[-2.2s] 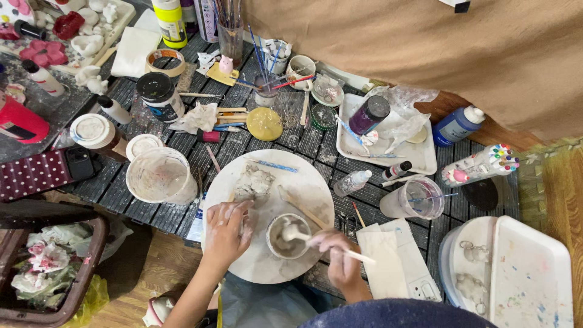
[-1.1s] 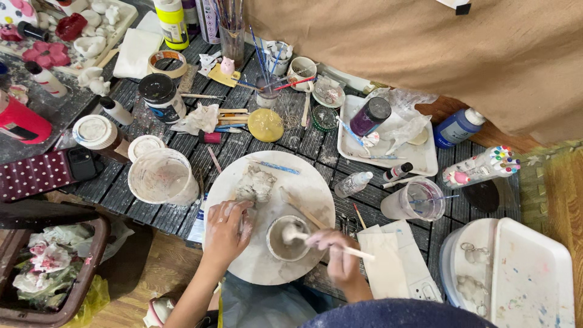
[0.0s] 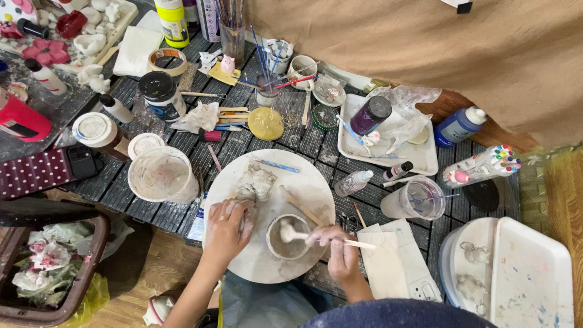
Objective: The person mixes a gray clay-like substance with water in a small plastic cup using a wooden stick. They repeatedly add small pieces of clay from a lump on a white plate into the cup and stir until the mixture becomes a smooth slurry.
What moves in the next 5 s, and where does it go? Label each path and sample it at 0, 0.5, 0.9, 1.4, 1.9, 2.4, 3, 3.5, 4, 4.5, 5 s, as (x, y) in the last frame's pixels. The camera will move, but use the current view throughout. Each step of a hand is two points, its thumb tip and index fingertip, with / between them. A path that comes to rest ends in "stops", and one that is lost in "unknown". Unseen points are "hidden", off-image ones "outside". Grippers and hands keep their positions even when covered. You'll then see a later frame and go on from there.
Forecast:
white long-handled plastic spoon: (327, 240) (347, 241) (340, 247) (331, 241) (331, 251) (313, 253) (321, 232) (330, 244) (323, 254) (323, 243) (339, 239)
small plastic cup of gray slurry: (288, 237) (288, 237) (288, 237) (288, 237) (288, 237) (288, 237) (288, 237) (288, 237) (288, 237) (279, 229) (278, 230)
left hand: (251, 220)/(251, 204) (251, 218)/(250, 204) (251, 217)/(249, 203) (250, 219)/(249, 204) (251, 219)/(249, 205) (252, 218)/(250, 203) (252, 219)/(251, 206) (256, 223)/(255, 207) (274, 261)/(264, 203) (277, 256)/(263, 204) (279, 256)/(263, 206)
right hand: (337, 236)/(326, 242) (367, 242)/(353, 240) (346, 246)/(334, 246) (337, 238)/(326, 240) (337, 250)/(329, 248) (309, 249)/(312, 253) (321, 225)/(312, 229) (342, 241)/(333, 242) (330, 254)/(317, 258) (328, 244)/(319, 246) (351, 239)/(334, 244)

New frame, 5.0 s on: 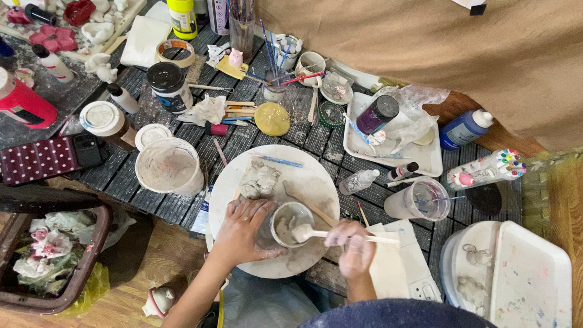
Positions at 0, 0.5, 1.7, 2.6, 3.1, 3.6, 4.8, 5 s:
white long-handled plastic spoon: (345, 237) (329, 237) (334, 238) (329, 234) (329, 233) (335, 233) (335, 231) (336, 225)
right hand: (358, 238)/(340, 242) (338, 239)/(324, 242) (345, 236)/(329, 240) (336, 232)/(326, 239) (338, 232)/(325, 239) (341, 229)/(329, 235) (341, 224)/(326, 230) (337, 222)/(327, 222)

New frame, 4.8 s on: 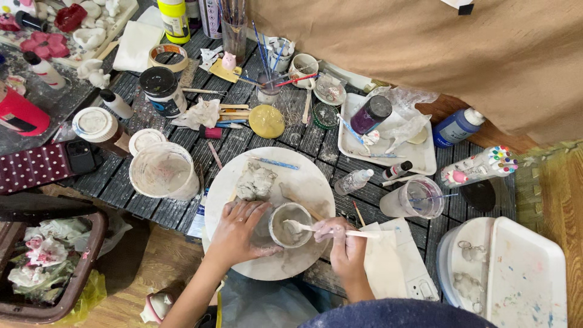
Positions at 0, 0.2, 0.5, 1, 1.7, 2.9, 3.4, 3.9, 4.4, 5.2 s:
right hand: (338, 225)/(323, 231) (334, 223)/(324, 223) (329, 233)/(321, 232) (331, 230)/(325, 229) (331, 233)/(322, 231) (347, 236)/(334, 243) (338, 234)/(329, 235) (330, 235)/(322, 236) (334, 235)/(325, 237) (339, 232)/(326, 237)

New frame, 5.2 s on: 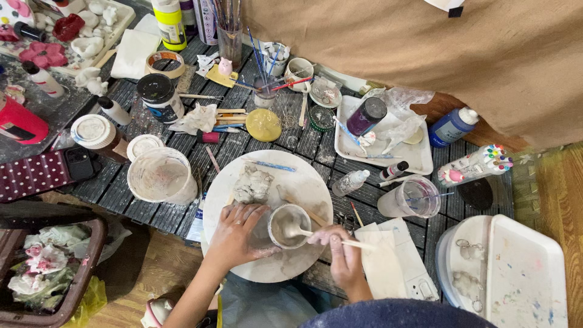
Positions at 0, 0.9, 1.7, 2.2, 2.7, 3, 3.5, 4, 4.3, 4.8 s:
white long-handled plastic spoon: (331, 239) (327, 238) (326, 242) (342, 232) (335, 233) (332, 231) (325, 234) (339, 226) (339, 226) (334, 228)
left hand: (278, 251)/(264, 206) (278, 251)/(265, 206) (278, 251)/(264, 206) (278, 252)/(265, 206) (277, 251)/(264, 205) (278, 251)/(264, 205) (279, 252)/(265, 205) (211, 207)/(223, 200) (227, 205)/(227, 198) (235, 205)/(231, 196)

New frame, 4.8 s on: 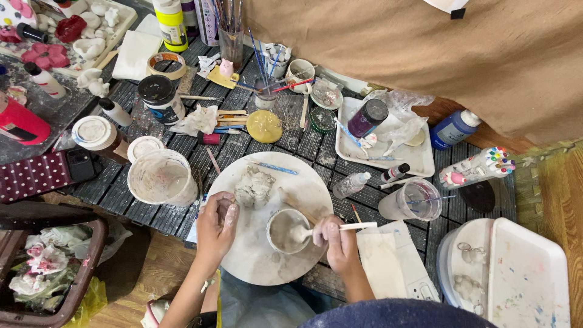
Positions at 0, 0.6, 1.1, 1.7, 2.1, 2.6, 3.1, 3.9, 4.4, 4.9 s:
right hand: (328, 224)/(323, 240) (326, 225)/(320, 237) (328, 222)/(321, 237) (321, 225)/(315, 237) (321, 229)/(315, 241) (330, 230)/(323, 241) (324, 231)/(318, 245) (327, 226)/(322, 237) (364, 234)/(355, 229) (373, 223)/(368, 213)

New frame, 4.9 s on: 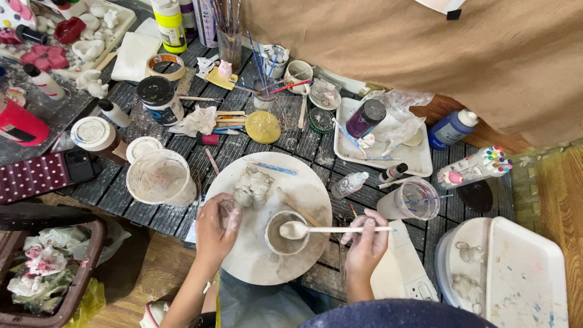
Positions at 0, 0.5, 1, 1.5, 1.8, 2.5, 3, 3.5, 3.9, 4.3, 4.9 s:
white long-handled plastic spoon: (337, 230) (337, 240) (335, 244) (334, 241) (335, 241) (334, 238) (341, 234) (263, 212) (252, 209) (239, 211) (233, 214)
wooden sculpting stick: (301, 210) (301, 210) (301, 210) (301, 210) (301, 210) (301, 210) (301, 210) (301, 210) (342, 232) (319, 242) (304, 257)
left hand: (240, 210)/(230, 197) (245, 213)/(236, 198) (246, 214)/(236, 198) (246, 214)/(235, 197) (246, 214)/(235, 198) (245, 215)/(235, 198) (314, 251)/(314, 223) (268, 212)/(268, 205) (252, 202)/(253, 200) (238, 207)/(237, 204) (221, 204)/(221, 202)
right hand: (371, 222)/(366, 213) (374, 240)/(364, 237) (376, 251)/(367, 250) (377, 245)/(369, 241) (376, 244)/(368, 237) (375, 242)/(366, 238) (360, 235)/(350, 232) (322, 228)/(324, 219) (363, 231)/(358, 227) (344, 253)/(335, 252) (317, 285)/(316, 279)

